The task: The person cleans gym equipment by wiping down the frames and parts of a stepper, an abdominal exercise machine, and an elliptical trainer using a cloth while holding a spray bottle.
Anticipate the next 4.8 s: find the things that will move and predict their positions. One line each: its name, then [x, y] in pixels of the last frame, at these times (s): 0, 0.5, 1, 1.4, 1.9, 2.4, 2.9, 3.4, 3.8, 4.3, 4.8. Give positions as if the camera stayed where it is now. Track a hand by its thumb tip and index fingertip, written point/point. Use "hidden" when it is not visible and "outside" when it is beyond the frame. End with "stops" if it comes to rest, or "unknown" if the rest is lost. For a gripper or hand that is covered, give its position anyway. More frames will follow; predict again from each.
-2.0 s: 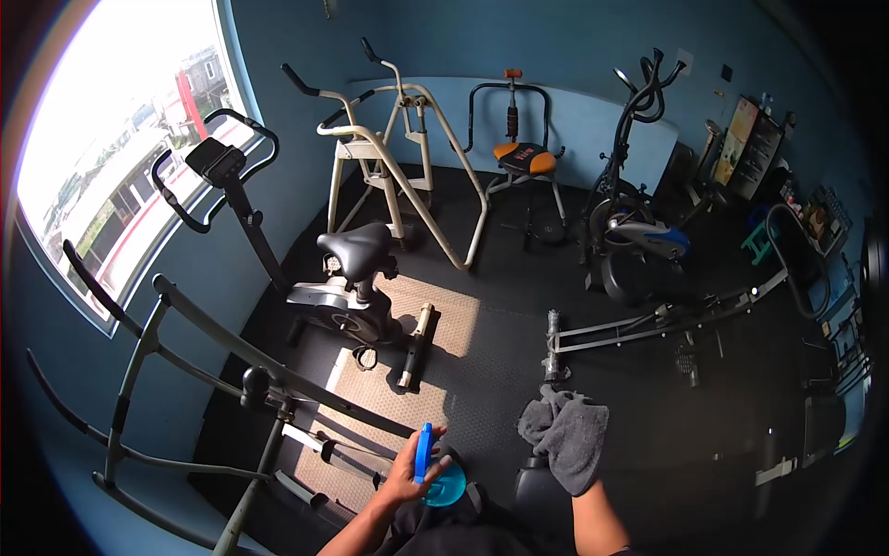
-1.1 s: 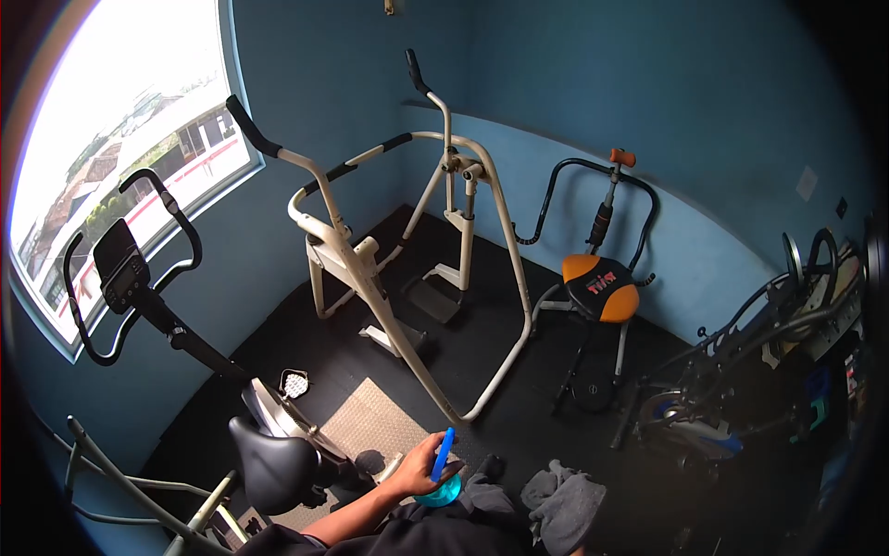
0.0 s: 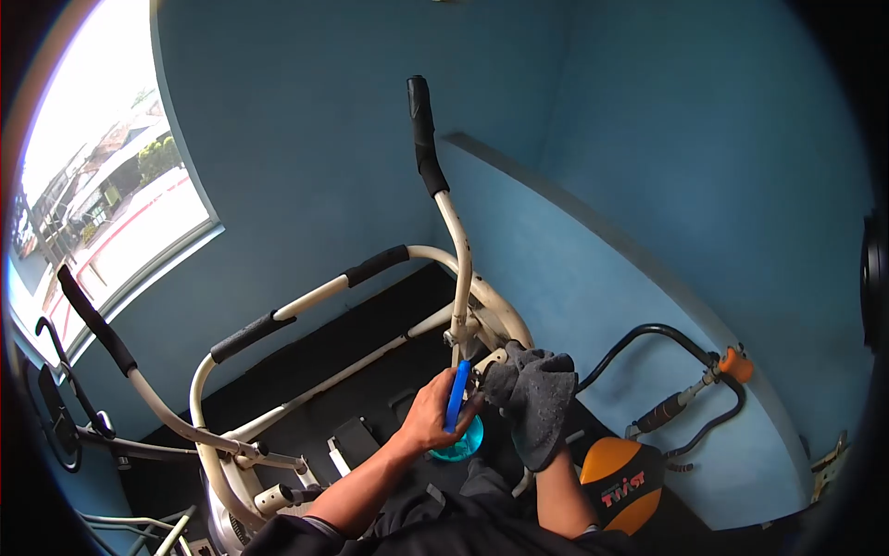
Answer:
blue spray bottle: [456, 421] [456, 330] [435, 330] [412, 336] [401, 348] [427, 349] [450, 343] [470, 373] [465, 438] [481, 459] [498, 490]
gray and blue cloth: [532, 399] [466, 284] [452, 292] [434, 241] [492, 318] [448, 280] [435, 270] [508, 335] [485, 323] [515, 348] [527, 434]
left hand: [479, 406]/[469, 377] [467, 316]/[453, 293] [449, 322]/[434, 292] [426, 332]/[417, 303] [415, 347]/[410, 320] [438, 348]/[430, 323] [459, 342]/[450, 316] [484, 372]/[475, 342] [478, 440]/[472, 409] [487, 465]/[481, 441] [505, 488]/[501, 473]
right hand: [498, 379]/[514, 362] [446, 278]/[453, 268] [439, 305]/[449, 286] [440, 219]/[436, 213] [484, 311]/[492, 287] [440, 270]/[442, 263] [430, 269]/[438, 270] [509, 335]/[509, 331] [488, 317]/[504, 302] [513, 355]/[522, 344] [531, 423]/[535, 413]

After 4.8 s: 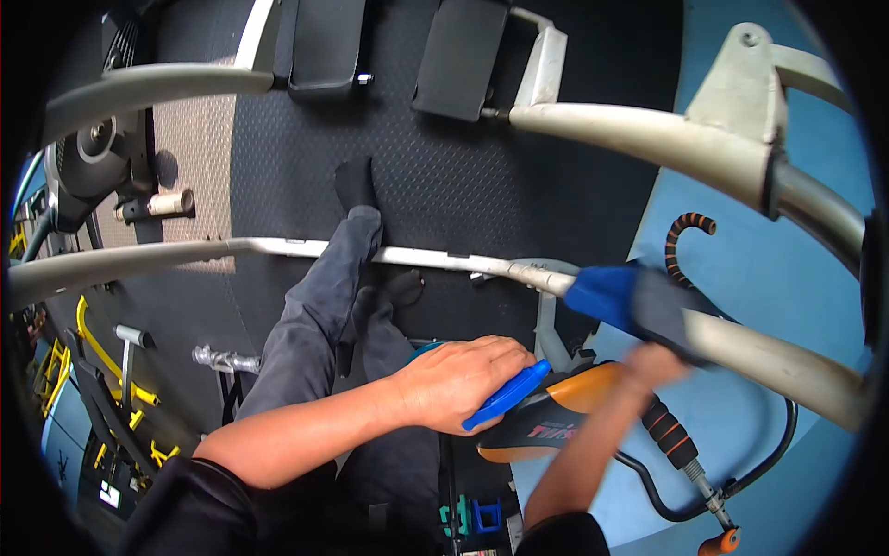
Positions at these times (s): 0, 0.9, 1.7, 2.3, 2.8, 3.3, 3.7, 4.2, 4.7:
blue spray bottle: [486, 389] [470, 321] [436, 340] [452, 376] [408, 343] [333, 218] [357, 162] [367, 137] [385, 131]
gray and blue cloth: [632, 306] [513, 270] [547, 248] [821, 195] [573, 94] [566, 95] [533, 10] [520, 41] [542, 7]
left hand: [504, 402]/[535, 361] [493, 337]/[512, 308] [447, 355]/[462, 313] [462, 389]/[480, 335] [428, 356]/[433, 291] [355, 225]/[355, 163] [374, 168]/[367, 122] [389, 144]/[379, 100] [403, 137]/[395, 94]
right hand: [668, 313]/[686, 305] [532, 285]/[547, 288] [514, 277]/[520, 278] [769, 237]/[813, 197] [558, 135]/[564, 109] [536, 124]/[541, 89] [527, 38]/[541, 20] [521, 69]/[526, 59] [529, 30]/[541, 27]

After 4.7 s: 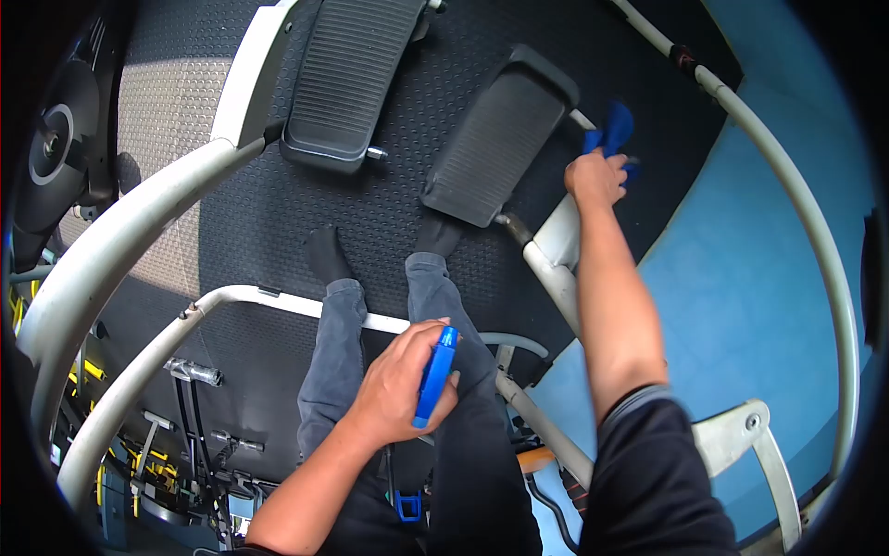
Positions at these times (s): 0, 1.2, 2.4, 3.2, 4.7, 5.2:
blue spray bottle: [433, 379] [225, 379] [145, 455] hidden hidden hidden
gray and blue cloth: [611, 140] [228, 56] [194, 141] hidden hidden hidden
left hand: [448, 380]/[449, 331] [242, 369]/[209, 322] [155, 451]/[102, 388] unknown
right hand: [586, 166]/[598, 161] [229, 85]/[228, 54] [167, 155]/[175, 159] unknown

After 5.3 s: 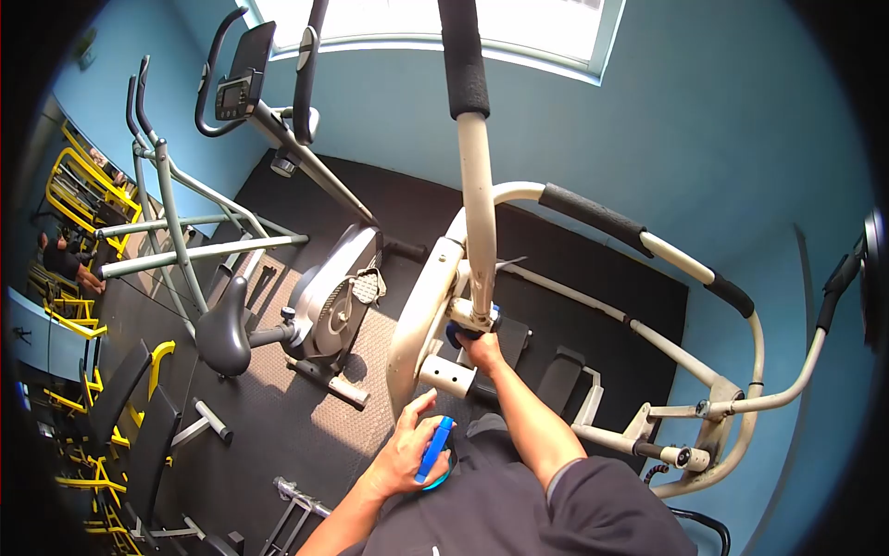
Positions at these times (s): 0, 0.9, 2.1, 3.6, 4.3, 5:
blue spray bottle: [435, 459] [436, 410] [433, 385] [401, 398] [307, 473] [285, 504]
gray and blue cloth: [472, 321] [540, 318] [474, 196] [558, 242] [401, 351] [393, 395]
left hand: [446, 456]/[447, 421] [453, 407]/[454, 362] [449, 385]/[445, 334] [419, 395]/[412, 352] [318, 469]/[316, 438] [297, 504]/[299, 481]
right hand: [454, 337]/[464, 317] [526, 344]/[527, 307] [459, 176]/[453, 162] [567, 249]/[565, 234] [384, 349]/[426, 314] [386, 388]/[379, 371]

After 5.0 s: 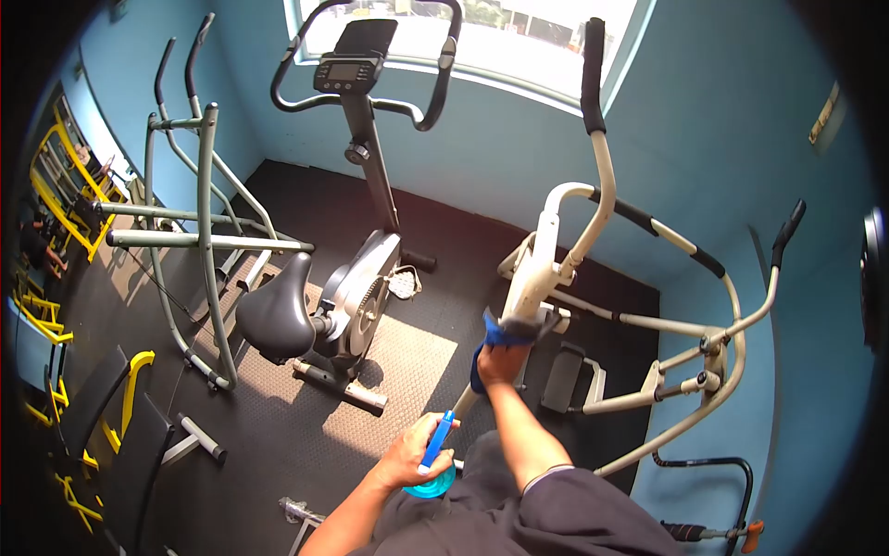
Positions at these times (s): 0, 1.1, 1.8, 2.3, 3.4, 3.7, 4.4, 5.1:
blue spray bottle: [433, 461] [422, 417] [422, 439] [438, 458] [492, 471] [534, 480] [530, 481] [554, 502]
gray and blue cloth: [503, 342] [500, 349] [440, 442] [455, 461] [655, 475] [687, 424] [563, 490] [553, 507]
left hand: [449, 456]/[454, 425] [423, 418]/[430, 402] [417, 438]/[428, 426] [436, 461]/[442, 447] [489, 476]/[506, 459] [531, 480]/[543, 469] [527, 482]/[535, 472] [548, 508]/[560, 509]
right hand: [491, 340]/[492, 320] [483, 363]/[501, 356] [433, 449]/[442, 445] [453, 467]/[461, 464] [643, 475]/[649, 472] [676, 426]/[693, 428] [554, 485]/[557, 488] [552, 506]/[551, 497]

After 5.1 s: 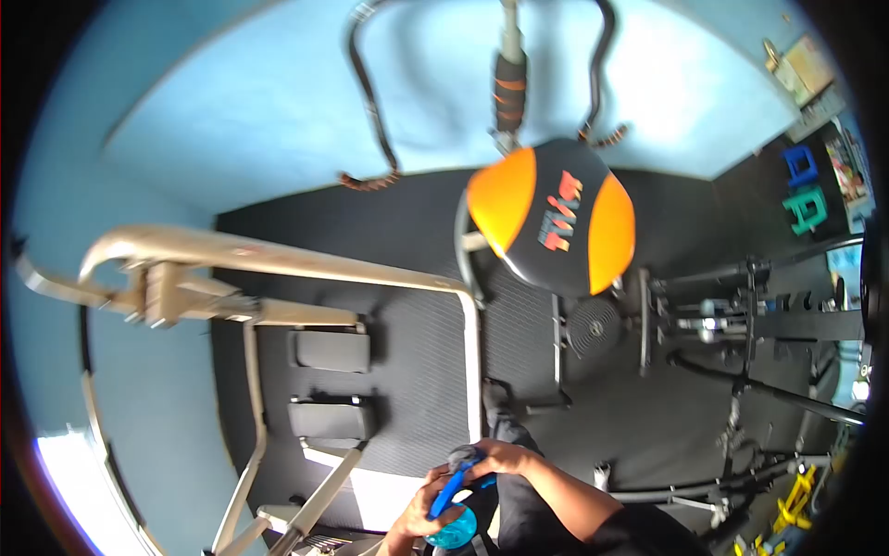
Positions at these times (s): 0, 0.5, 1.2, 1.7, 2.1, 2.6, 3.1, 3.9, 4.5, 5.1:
blue spray bottle: [450, 512] outside outside [558, 406] [538, 302] [573, 250] [539, 225] [538, 231] [535, 229] [475, 226]
gray and blue cloth: [471, 463] outside [648, 411] [720, 372] [686, 325] [612, 286] [594, 191] [606, 189] [570, 168] [531, 188]
left hand: [463, 514]/[465, 481] outside outside [589, 392]/[592, 343] [572, 296]/[569, 280] [584, 252]/[585, 234] [546, 226]/[536, 197] [548, 231]/[538, 216] [545, 230]/[534, 201] [483, 234]/[482, 201]
right hand: [465, 479]/[454, 471] outside [681, 425]/[649, 417] [757, 322]/[723, 318] [695, 324]/[683, 307] [604, 272]/[620, 269] [585, 189]/[596, 181] [594, 161]/[606, 167] [541, 162]/[548, 154] [514, 193]/[529, 166]

